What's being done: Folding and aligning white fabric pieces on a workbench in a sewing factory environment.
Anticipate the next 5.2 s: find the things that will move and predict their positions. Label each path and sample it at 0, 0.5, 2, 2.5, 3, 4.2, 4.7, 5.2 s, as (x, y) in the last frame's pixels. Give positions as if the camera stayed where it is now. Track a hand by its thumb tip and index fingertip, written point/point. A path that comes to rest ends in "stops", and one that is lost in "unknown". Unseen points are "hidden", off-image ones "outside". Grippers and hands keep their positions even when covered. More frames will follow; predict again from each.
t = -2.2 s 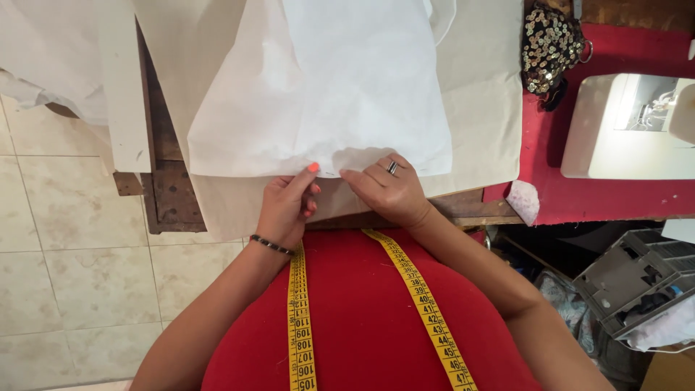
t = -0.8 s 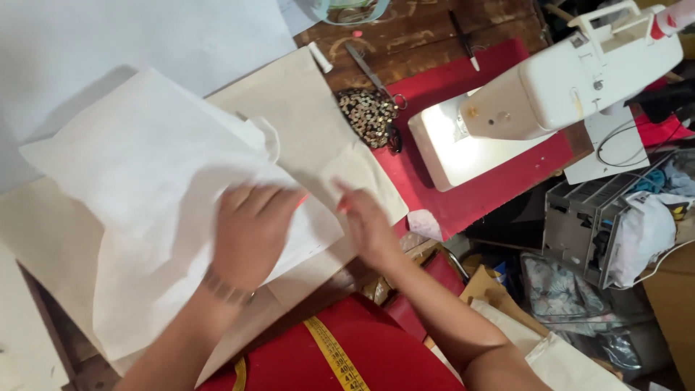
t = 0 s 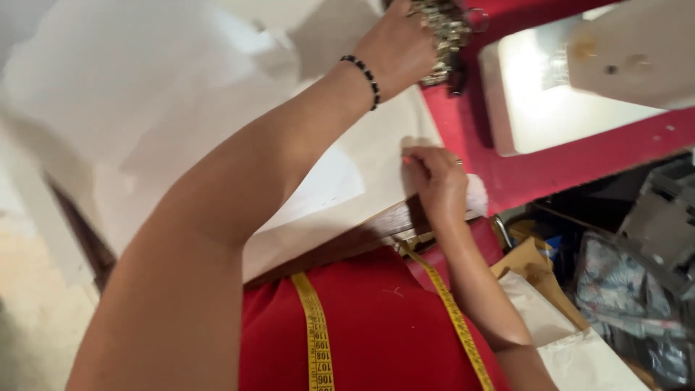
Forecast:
white fabric piece: (163, 109) (212, 132) (161, 95) (146, 123) (162, 114) (168, 116) (182, 106) (169, 105)
left hand: (420, 56)/(417, 66) (301, 232)/(302, 223) (431, 67)/(421, 82) (213, 200)/(208, 200) (243, 215)/(240, 203) (244, 218)/(241, 192) (253, 179)/(257, 168) (244, 193)/(252, 173)
right hand: (409, 158)/(411, 151) (336, 204)/(333, 198) (354, 191)/(351, 180) (255, 169)/(251, 166) (269, 141)/(262, 81) (293, 189)/(283, 186) (433, 41)/(438, 38) (293, 175)/(283, 153)

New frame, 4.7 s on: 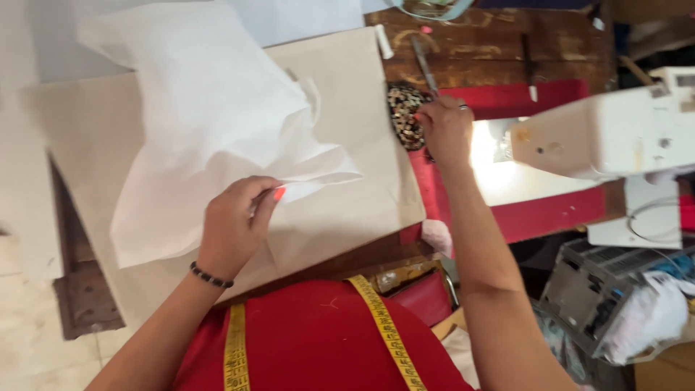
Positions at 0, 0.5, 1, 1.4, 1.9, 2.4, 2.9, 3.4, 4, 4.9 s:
white fabric piece: (212, 125) (201, 124) (208, 125) (214, 126) (206, 126) (218, 153) (190, 139) outside hidden hidden
left hand: (277, 192)/(281, 183) (271, 200)/(278, 186) (307, 180)/(310, 173) (297, 187)/(300, 179) (298, 198)/(304, 178) (173, 273)/(159, 258) (179, 186)/(180, 187) unknown
right hand: (417, 117)/(421, 115) (316, 191)/(314, 170) (319, 179)/(319, 168) (420, 123)/(414, 121) (411, 104)/(419, 103) (334, 212)/(335, 183) (334, 145)/(317, 140) outside unknown

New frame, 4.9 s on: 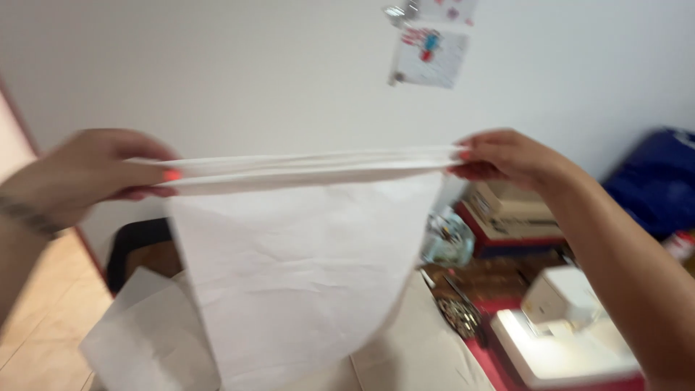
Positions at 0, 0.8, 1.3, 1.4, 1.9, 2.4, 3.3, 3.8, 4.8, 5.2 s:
white fabric piece: (304, 266) (306, 246) (327, 246) (329, 238) (345, 282) (336, 335) (317, 350) (314, 345) (321, 355) (326, 380)
left hand: (177, 174)/(181, 168) (177, 151)/(179, 165) (202, 177)/(187, 184) (214, 181)/(190, 196) (219, 358)/(227, 344) (209, 356)/(212, 349) (223, 355)/(211, 352) outside outside outside
right hand: (463, 156)/(451, 153) (477, 148)/(478, 155) (482, 156)/(495, 162) (478, 162)/(493, 171) outside outside outside outside (465, 348)/(445, 346) outside

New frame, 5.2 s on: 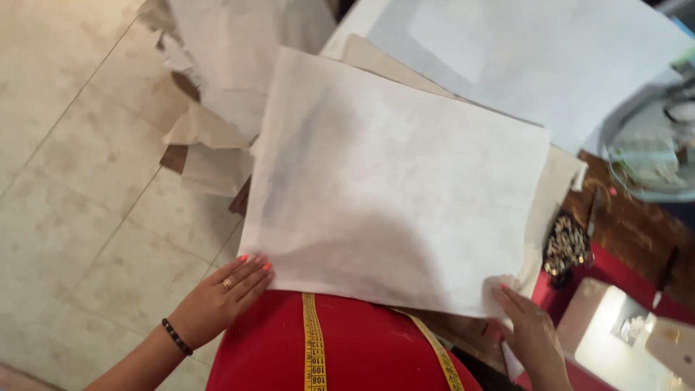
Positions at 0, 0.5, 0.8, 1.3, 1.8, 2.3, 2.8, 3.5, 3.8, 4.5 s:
white fabric piece: (391, 190) (369, 192) (369, 187) (372, 196) (371, 191) (368, 183) (381, 185) (490, 114) (487, 157) (418, 204)
left hand: (250, 289)/(273, 276) (256, 262)/(255, 263) (249, 260)/(245, 283) (259, 267)/(250, 257) (247, 262)/(227, 256) (278, 277)/(275, 274) (44, 216)/outside outside (332, 216)/(331, 200) (320, 226)/(308, 199)
right hand: (499, 320)/(492, 289) (283, 62)/(292, 42) (275, 49)/(301, 55) (359, 101)/(360, 84) (437, 93)/(451, 97) (476, 86)/(478, 93) outside outside (594, 324)/(605, 325) (518, 321)/(514, 307)

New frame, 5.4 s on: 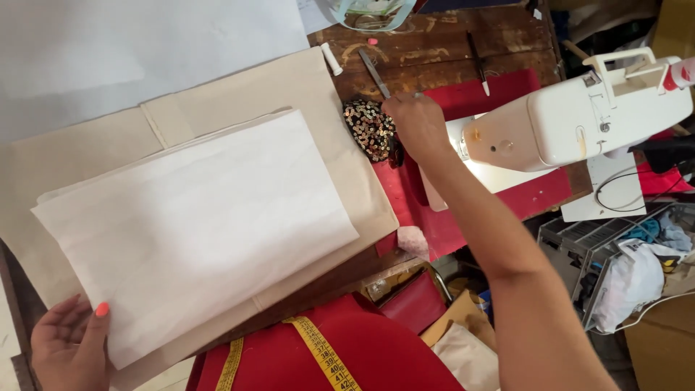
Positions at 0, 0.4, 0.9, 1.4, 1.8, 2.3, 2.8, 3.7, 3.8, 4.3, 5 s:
white fabric piece: (201, 228) (201, 228) (201, 228) (211, 232) (180, 260) (141, 255) (142, 262) (139, 258) (140, 258) (166, 236) (161, 231)
black and gold sequined pincushion: (369, 128) (368, 134) (405, 89) (412, 88) stops
left hand: (103, 306)/(76, 302) (102, 308)/(79, 301) (94, 313)/(71, 302) (84, 284)/(81, 253) (57, 367)/(24, 310) outside/(176, 357) outside/(187, 349) (112, 389)/outside (107, 372)/(22, 372) (87, 291)/(88, 292) (101, 256)/(52, 241)
right hand: (409, 117)/(395, 119) (388, 112)/(375, 115) (419, 61)/(413, 58) (325, 202)/(337, 182) (298, 202)/(307, 186) (124, 129)/(123, 114) (212, 292)/(174, 254) (246, 306)/(234, 278) (249, 312)/(233, 282) (248, 214)/(240, 211) (238, 210)/(248, 188)

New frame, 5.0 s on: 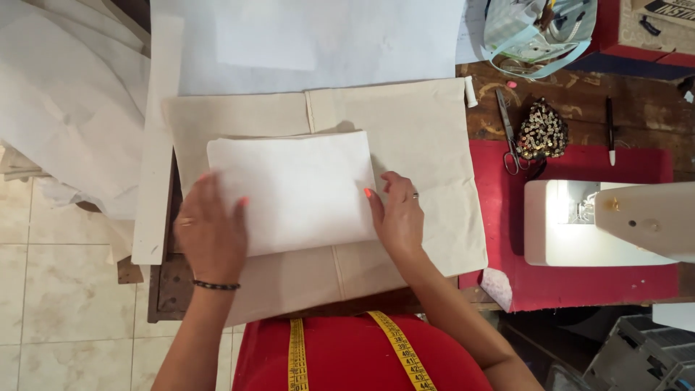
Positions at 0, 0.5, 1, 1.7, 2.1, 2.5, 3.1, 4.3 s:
white fabric piece: (295, 193) (292, 193) (293, 189) (244, 229) (257, 226) (262, 225) (295, 207) (291, 208)
beige fabric cover with flap: (402, 157) (402, 157) (402, 157) (402, 157) (325, 200) (338, 199) (331, 202) (327, 194)
left hand: (247, 199)/(221, 175) (278, 177)/(252, 139) (260, 165)/(246, 124) (223, 260)/(210, 244) (234, 241)/(227, 224) (244, 246)/(242, 220) (279, 230)/(231, 193) (264, 156)/(257, 127)
right hand: (362, 196)/(374, 179) (307, 178)/(326, 132) (348, 156)/(366, 136) (330, 166)/(323, 152) (322, 225)/(323, 212) (347, 214)/(350, 193) (334, 224)/(333, 209) (295, 268)/(293, 242)

